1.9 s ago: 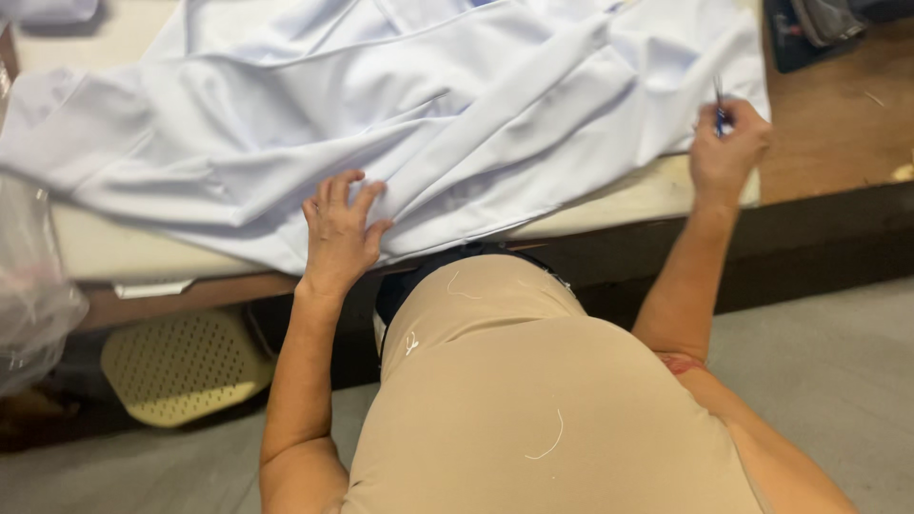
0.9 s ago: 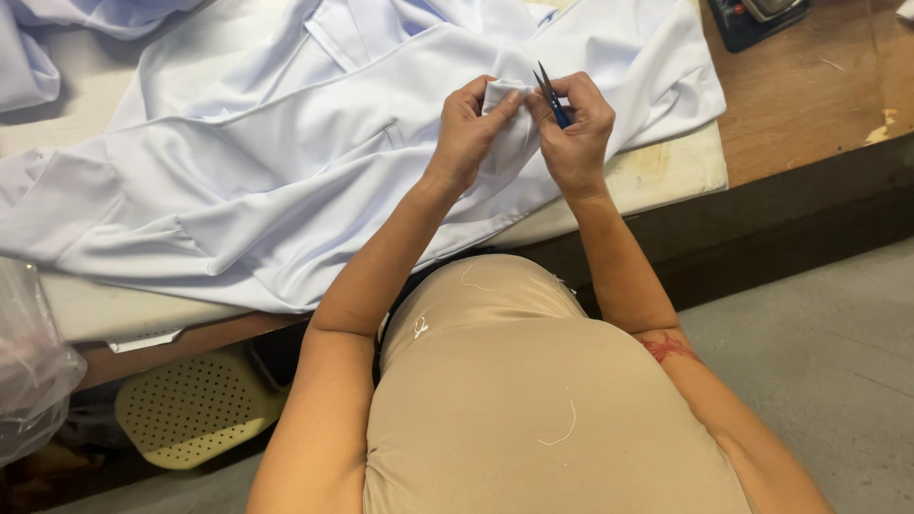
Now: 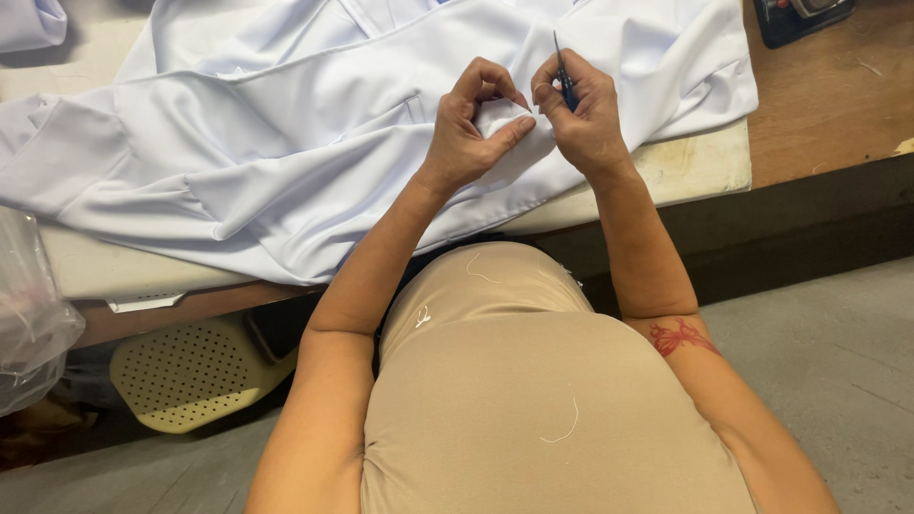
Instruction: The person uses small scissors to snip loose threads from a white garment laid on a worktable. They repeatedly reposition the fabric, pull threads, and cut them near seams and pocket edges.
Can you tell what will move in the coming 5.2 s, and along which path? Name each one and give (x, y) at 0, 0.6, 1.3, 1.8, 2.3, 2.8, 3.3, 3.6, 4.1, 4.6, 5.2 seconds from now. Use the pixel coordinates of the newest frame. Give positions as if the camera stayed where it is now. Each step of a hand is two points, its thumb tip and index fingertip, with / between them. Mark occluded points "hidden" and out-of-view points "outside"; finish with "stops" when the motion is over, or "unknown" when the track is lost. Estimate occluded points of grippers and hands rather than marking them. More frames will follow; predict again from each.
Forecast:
white garment: (364, 136) (359, 133) (356, 131) (351, 132) (347, 132) (359, 129) (341, 133) (346, 134) (344, 137) (336, 133) (412, 114)
small blue thread snips: (566, 80) (548, 116) (542, 117) (555, 106) (564, 101) (542, 123) (552, 69) (539, 52) (505, 122) (532, 98) (673, 63)
left hand: (530, 124)/(509, 112) (513, 141)/(524, 99) (511, 143)/(528, 98) (515, 148)/(529, 92) (480, 149)/(475, 61) (500, 135)/(499, 58) (490, 134)/(484, 124) (475, 153)/(488, 141) (469, 140)/(478, 106) (470, 138)/(469, 78) (112, 286)/outside
right hand: (533, 86)/(542, 96) (549, 112)/(552, 132) (542, 117)/(547, 135) (543, 114)/(550, 120) (529, 110)/(537, 110) (508, 107)/(516, 108) (526, 84)/(523, 98) (511, 67)/(510, 78) (495, 122)/(508, 136) (497, 115)/(501, 100) (631, 54)/(646, 41)

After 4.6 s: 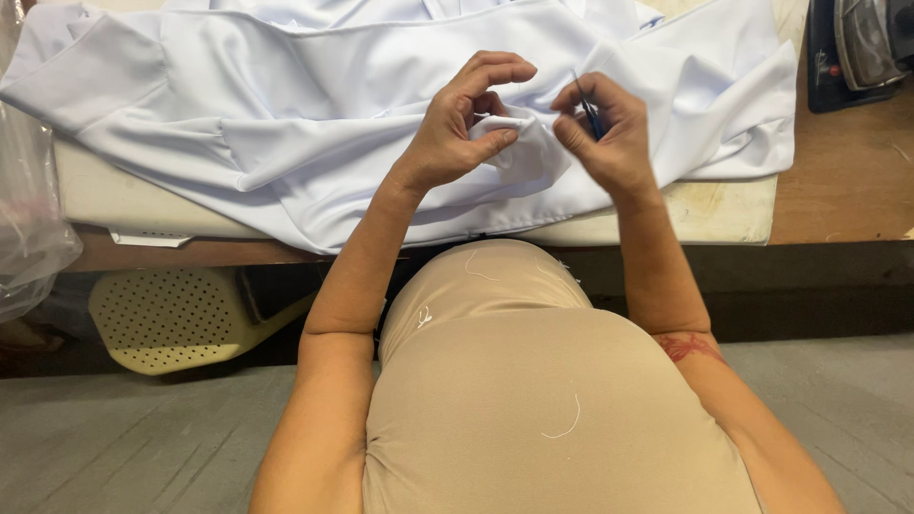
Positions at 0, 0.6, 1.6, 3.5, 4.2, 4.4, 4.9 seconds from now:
white garment: (393, 107) (453, 107) (493, 103) (359, 89) (401, 71) (329, 51) (318, 45)
small blue thread snips: (588, 109) (718, 102) (657, 161) outside (694, 98) (677, 27) (679, 4)
left hand: (521, 136)/(535, 77) (123, 222)/outside (170, 150)/(161, 150) unknown
right hand: (551, 119)/(557, 106) (680, 87)/(696, 78) (653, 153)/(655, 148) outside (684, 99)/(683, 102) outside/(657, 34) outside

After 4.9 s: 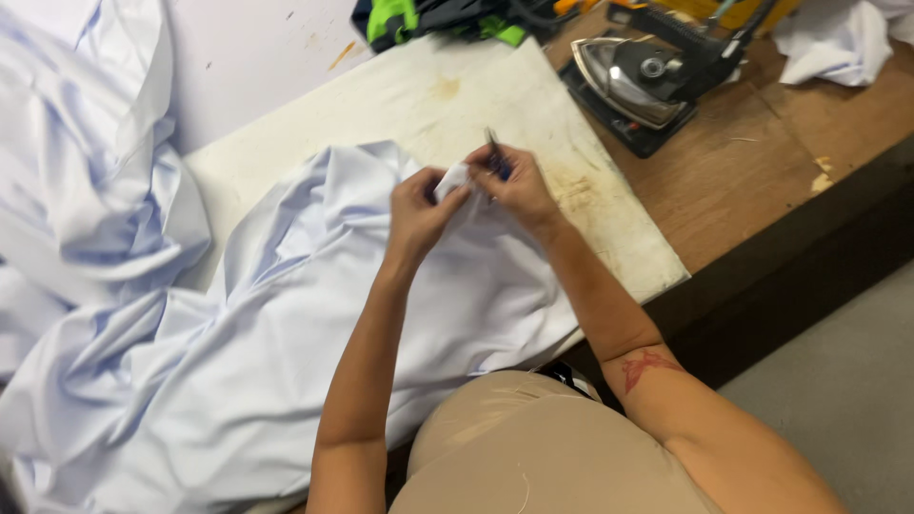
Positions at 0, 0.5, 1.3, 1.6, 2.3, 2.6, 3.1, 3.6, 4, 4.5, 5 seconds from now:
white garment: (293, 328) (306, 355) (305, 354) (313, 338) (317, 337) (316, 338) (307, 376) (318, 354) (313, 350) (287, 356) (284, 365)
small blue thread snips: (497, 157) (506, 160) (460, 202) (527, 187) (481, 219) (463, 236) (513, 278) (442, 235) (388, 224) (380, 198) (389, 265)
left hand: (468, 185)/(460, 179) (444, 227)/(436, 227) (402, 243)/(382, 225) (342, 254)/(333, 234) (263, 327)/(257, 324) (267, 338)/(252, 329) (270, 383)/(271, 380) (294, 374)/(296, 355) (377, 261)/(353, 243) (376, 285)/(375, 260) (369, 279)/(359, 259)
right hand: (469, 169)/(470, 165) (471, 165)/(466, 177) (434, 219)/(441, 223) (502, 205)/(506, 204) (469, 234)/(467, 223) (454, 247)/(456, 235) (504, 296)/(497, 292) (436, 257)/(437, 257) (381, 242)/(388, 242) (365, 219)/(368, 222) (381, 270)/(389, 261)

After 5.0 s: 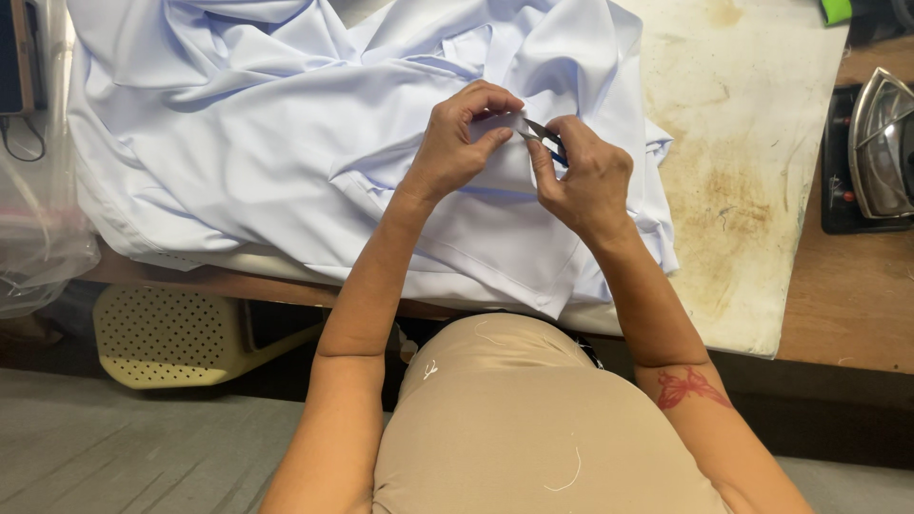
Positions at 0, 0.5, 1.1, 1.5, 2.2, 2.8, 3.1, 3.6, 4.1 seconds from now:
white garment: (364, 150) (355, 152) (353, 157) (340, 164) (480, 135) (399, 149) (375, 158) (363, 150) (346, 129)
small blue thread snips: (547, 140) (539, 134) (538, 129) (534, 134) (584, 132) (631, 130) (639, 123) (648, 119) (641, 126)
left hand: (509, 135)/(521, 106) (507, 132)/(522, 105) (507, 130)/(522, 104) (495, 138)/(514, 109) (551, 165)/(574, 126) (579, 161)/(616, 115) (576, 172)/(573, 103) (568, 161)/(585, 152) (568, 156)/(589, 149)
right hand: (535, 138)/(550, 135) (528, 130)/(540, 131) (527, 126)/(542, 134) (519, 143)/(539, 139) outside (587, 146)/(592, 135) (597, 136)/(601, 139) (609, 130)/(609, 132) (605, 134)/(612, 136)

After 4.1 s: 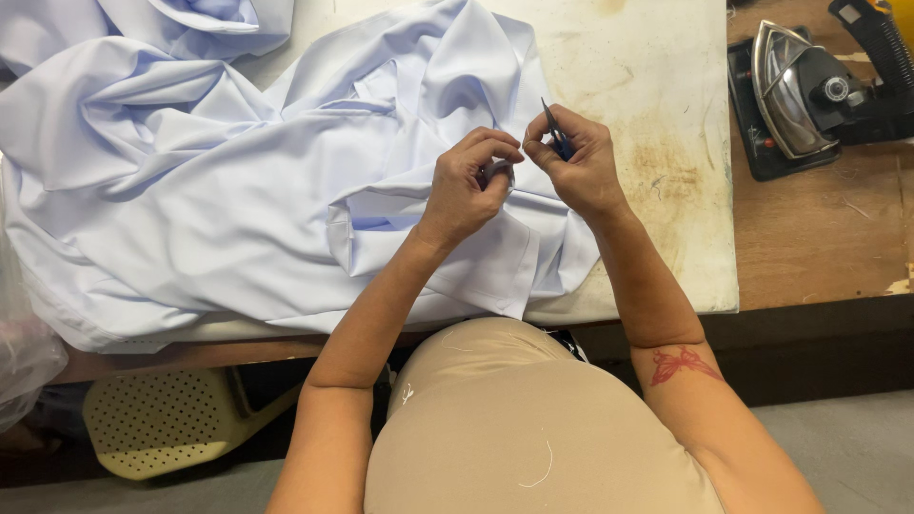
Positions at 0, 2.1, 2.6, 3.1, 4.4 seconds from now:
white garment: (293, 193) (526, 167) (525, 153) (432, 164) (380, 227)
small blue thread snips: (557, 133) (593, 222) (585, 240) hidden (755, 228)
right hand: (528, 147)/(534, 147) (579, 221)/(584, 216) (572, 238)/(600, 217) (615, 255)/(630, 231) (738, 219)/(746, 211)

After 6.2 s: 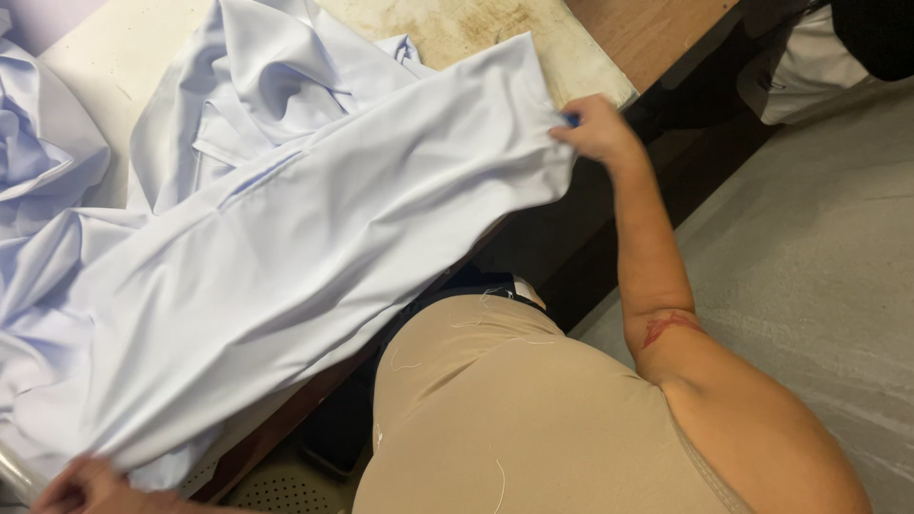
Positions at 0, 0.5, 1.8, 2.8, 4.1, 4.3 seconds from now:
white garment: (293, 250) (251, 217) (300, 190) (278, 225) (128, 279) (128, 279)
small blue thread snips: (571, 120) outside (583, 63) (580, 76) (524, 42) (517, 40)
left hand: (117, 444)/(92, 458) (188, 310)/(90, 291) (150, 262)/(78, 258) (133, 452)/(108, 462) (361, 117)/(353, 116) (305, 199)/(304, 201)
right hand: (552, 126)/(562, 117) (529, 5)/outside (553, 80)/(561, 63) (560, 70)/(559, 60) (490, 38)/(503, 26) (486, 52)/(501, 37)

